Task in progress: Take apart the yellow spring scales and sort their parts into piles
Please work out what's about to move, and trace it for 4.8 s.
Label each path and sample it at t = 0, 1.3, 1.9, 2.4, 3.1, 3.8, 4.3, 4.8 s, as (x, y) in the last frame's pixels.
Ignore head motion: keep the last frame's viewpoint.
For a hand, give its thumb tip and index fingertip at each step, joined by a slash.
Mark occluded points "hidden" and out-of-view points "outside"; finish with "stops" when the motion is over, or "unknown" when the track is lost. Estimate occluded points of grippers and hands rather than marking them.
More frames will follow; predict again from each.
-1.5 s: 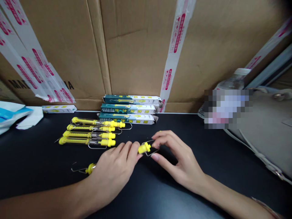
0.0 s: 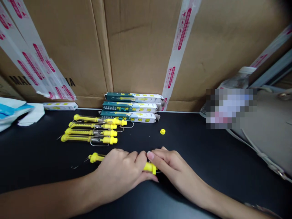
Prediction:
yellow spring scale with clear tube: (122, 163) (119, 164) (118, 163) (115, 162) (114, 161) (118, 158) (120, 156) (117, 159)
U-shaped wire handle: (158, 170) hidden (152, 159) (156, 159) (155, 158) (154, 155) (155, 153) (154, 160)
yellow flanged end cap: (151, 168) (153, 160) (152, 159) (147, 160) (146, 159) (147, 156) (152, 156) (147, 159)
left hand: (154, 177)/(139, 165) (149, 165)/(139, 163) (148, 164)/(138, 160) (148, 165)/(134, 159) (147, 165)/(134, 159) (147, 160)/(135, 156) (154, 162)/(142, 157) (154, 170)/(137, 160)
right hand: (147, 152)/(163, 173) (150, 144)/(160, 163) (148, 143)/(160, 162) (169, 153)/(156, 134) (173, 152)/(161, 142) (153, 143)/(154, 158) (157, 144)/(161, 158) (156, 157)/(150, 152)

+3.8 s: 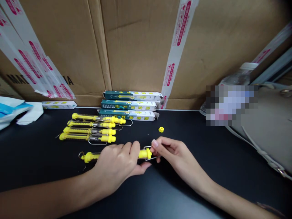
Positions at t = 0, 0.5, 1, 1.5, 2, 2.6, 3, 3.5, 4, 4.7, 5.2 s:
yellow spring scale with clear tube: (116, 156) (118, 154) (115, 157) (113, 158) (116, 158) (114, 154) (117, 154) (116, 156) (113, 159) (115, 166) (113, 163)
U-shaped wire handle: (151, 153) (153, 151) (151, 158) (151, 161) (151, 158) (149, 155) (152, 161) (147, 165) (147, 167) (153, 145) (170, 130)
yellow flanged end cap: (146, 154) (150, 154) (145, 157) (145, 159) (145, 159) (141, 152) (146, 162) (145, 167) (144, 170) (146, 179) (143, 172)
left hand: (145, 158)/(133, 154) (152, 160)/(139, 155) (152, 168)/(135, 158) (149, 166)/(135, 162) (153, 179)/(135, 158) (147, 161)/(131, 157) (150, 164)/(137, 158) (155, 170)/(133, 164) (147, 168)/(134, 166) (155, 179)/(134, 173) (143, 171)/(134, 170)
right hand: (151, 141)/(152, 156) (154, 142)/(159, 156) (154, 155)/(148, 150) (153, 156)/(154, 163) (151, 155)/(152, 158) (154, 156)/(150, 153) (150, 154)/(151, 161) (150, 162)/(145, 160) (154, 165)/(149, 168) (156, 141)/(161, 149) (168, 126)/(168, 127)

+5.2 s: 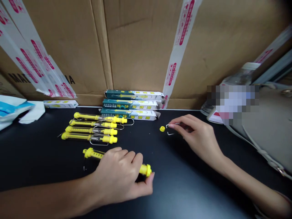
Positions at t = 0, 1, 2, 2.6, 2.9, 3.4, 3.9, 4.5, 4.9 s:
yellow spring scale with clear tube: (116, 161) (123, 147) (125, 151) (124, 150) (124, 150) (123, 151) (122, 151) (121, 151) (119, 152)
U-shaped wire handle: (172, 130) (164, 150) stops
yellow flanged end cap: (146, 170) (149, 146) (151, 148) (150, 148) (150, 148) (156, 143) (157, 142) (156, 143) (155, 147)
left hand: (146, 169)/(136, 168) (144, 151)/(146, 137) (147, 151)/(139, 150) (145, 151)/(144, 146) (146, 150)/(145, 145) (145, 149)/(145, 142) (145, 150)/(148, 138) (144, 150)/(147, 140) (142, 150)/(146, 146)
right hand: (170, 125)/(169, 126) (151, 158)/(150, 140) (152, 155)/(152, 147) (153, 155)/(150, 144) (153, 158)/(150, 144) (158, 146)/(156, 139) (160, 139)/(156, 138) (159, 144)/(158, 139) (156, 152)/(156, 146)

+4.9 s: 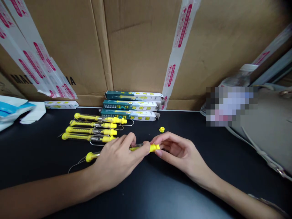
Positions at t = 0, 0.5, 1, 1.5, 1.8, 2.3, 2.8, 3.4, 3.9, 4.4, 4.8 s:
yellow flanged end cap: (154, 148) (153, 147) (164, 128) (156, 128) stops
small metal spring: hidden hidden hidden hidden hidden (147, 151) (154, 137) (150, 140) (150, 142) (155, 134) (155, 136)
left hand: (142, 151)/(145, 147) (144, 151)/(144, 149) (144, 148)/(142, 147) (144, 149)/(142, 149) (143, 148)/(142, 148) (145, 152)/(145, 151) (144, 149)/(143, 148) (142, 149)/(142, 150) stops
right hand: (156, 152)/(155, 146) (156, 151)/(150, 143) (164, 132)/(164, 124) (158, 130)/(155, 123) (161, 130)/(158, 121) (149, 153)/(148, 155) (157, 139)/(153, 135) (157, 140)/(151, 137) (153, 143)/(148, 142) (160, 137)/(155, 133) (159, 137)/(154, 135)

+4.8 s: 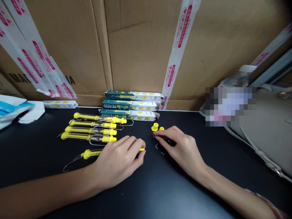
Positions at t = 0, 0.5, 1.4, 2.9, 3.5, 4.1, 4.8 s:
U-shaped wire handle: (162, 147) (162, 147) (162, 147) (162, 147) (162, 147) (162, 147) (169, 149)
yellow flanged end cap: (155, 127) (155, 127) (155, 127) (155, 127) (146, 132) stops
small yellow nut: (162, 129) (162, 129) (162, 129) (162, 129) (158, 131) (155, 134) (154, 135)
small metal spring: (155, 136) (152, 137) (153, 139) (147, 140) stops
left hand: (142, 150)/(141, 151) (141, 150)/(141, 152) (141, 150)/(142, 151) (141, 150)/(142, 151) (141, 149)/(142, 151) (141, 150)/(142, 152) (141, 151)/(145, 146)
right hand: (159, 137)/(153, 134) (157, 139)/(151, 136) (156, 137)/(152, 136) (155, 140)/(146, 136) (154, 135)/(146, 126) (157, 135)/(151, 131) (165, 140)/(162, 142)

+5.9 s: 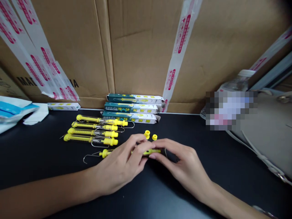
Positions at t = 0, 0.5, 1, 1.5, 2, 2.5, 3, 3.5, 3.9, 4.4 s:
yellow spring scale with clear tube: (130, 153) (142, 145) (142, 145) (138, 133) (126, 124) (128, 129) (131, 132) (133, 132) (129, 132) (127, 131)
left hand: (142, 155)/(152, 143) (143, 149)/(144, 147) (145, 151)/(142, 140) (144, 139)/(137, 146) (135, 117)/(133, 124) (139, 131)/(137, 130) (143, 136)/(137, 127) (148, 147)/(141, 134) (145, 139)/(139, 134) (139, 132)/(135, 132)
right hand: (151, 155)/(148, 148) (170, 139)/(169, 127) (168, 138)/(167, 127) (158, 149)/(158, 127) (133, 183)/(135, 145) (140, 160)/(138, 161) (148, 157)/(142, 153) (148, 159)/(143, 146) (149, 162)/(144, 142) (153, 155)/(144, 141)

